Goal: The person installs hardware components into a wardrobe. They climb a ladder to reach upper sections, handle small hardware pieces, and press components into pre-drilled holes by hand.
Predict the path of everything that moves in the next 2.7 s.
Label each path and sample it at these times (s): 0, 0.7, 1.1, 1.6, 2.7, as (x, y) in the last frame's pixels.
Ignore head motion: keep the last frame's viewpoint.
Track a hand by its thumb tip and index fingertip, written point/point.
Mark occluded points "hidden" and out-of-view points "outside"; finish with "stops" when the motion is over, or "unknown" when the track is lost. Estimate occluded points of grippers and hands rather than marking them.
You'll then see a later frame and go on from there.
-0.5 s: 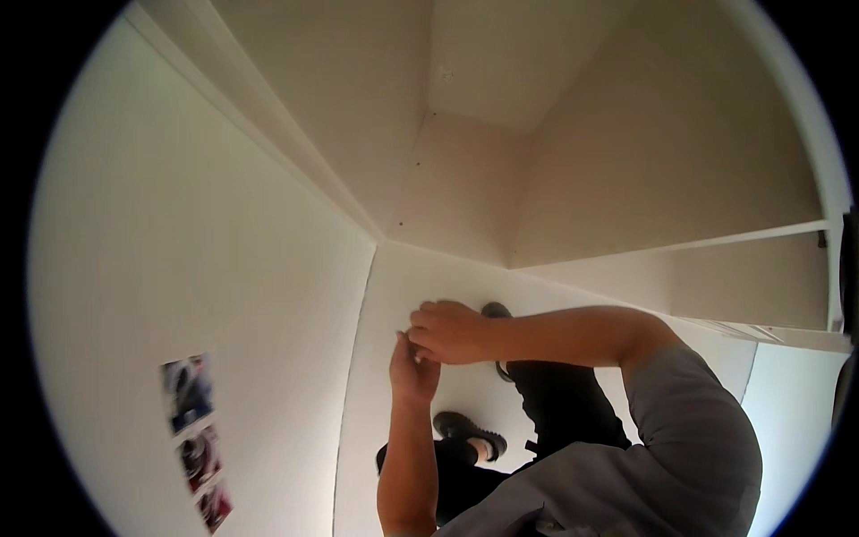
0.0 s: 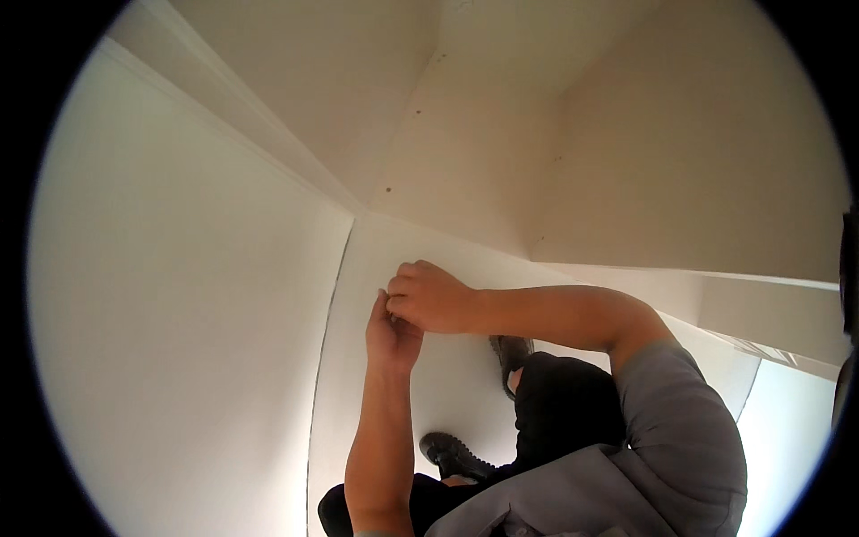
handful of small metal hardware pieces: (393, 317) (394, 422) (398, 421) (400, 413) (404, 409)
small round metal cam lock: hidden (422, 190) (394, 196) (395, 190) hidden
left hand: (380, 292)/(399, 283) (378, 397)/(402, 405) (383, 398)/(408, 407) (386, 389)/(413, 398) (391, 385)/(416, 395)
right hand: (407, 315)/(402, 309) (423, 193)/(422, 191) (399, 200)/(398, 199) (406, 212)/(405, 207) (398, 218)/(392, 196)

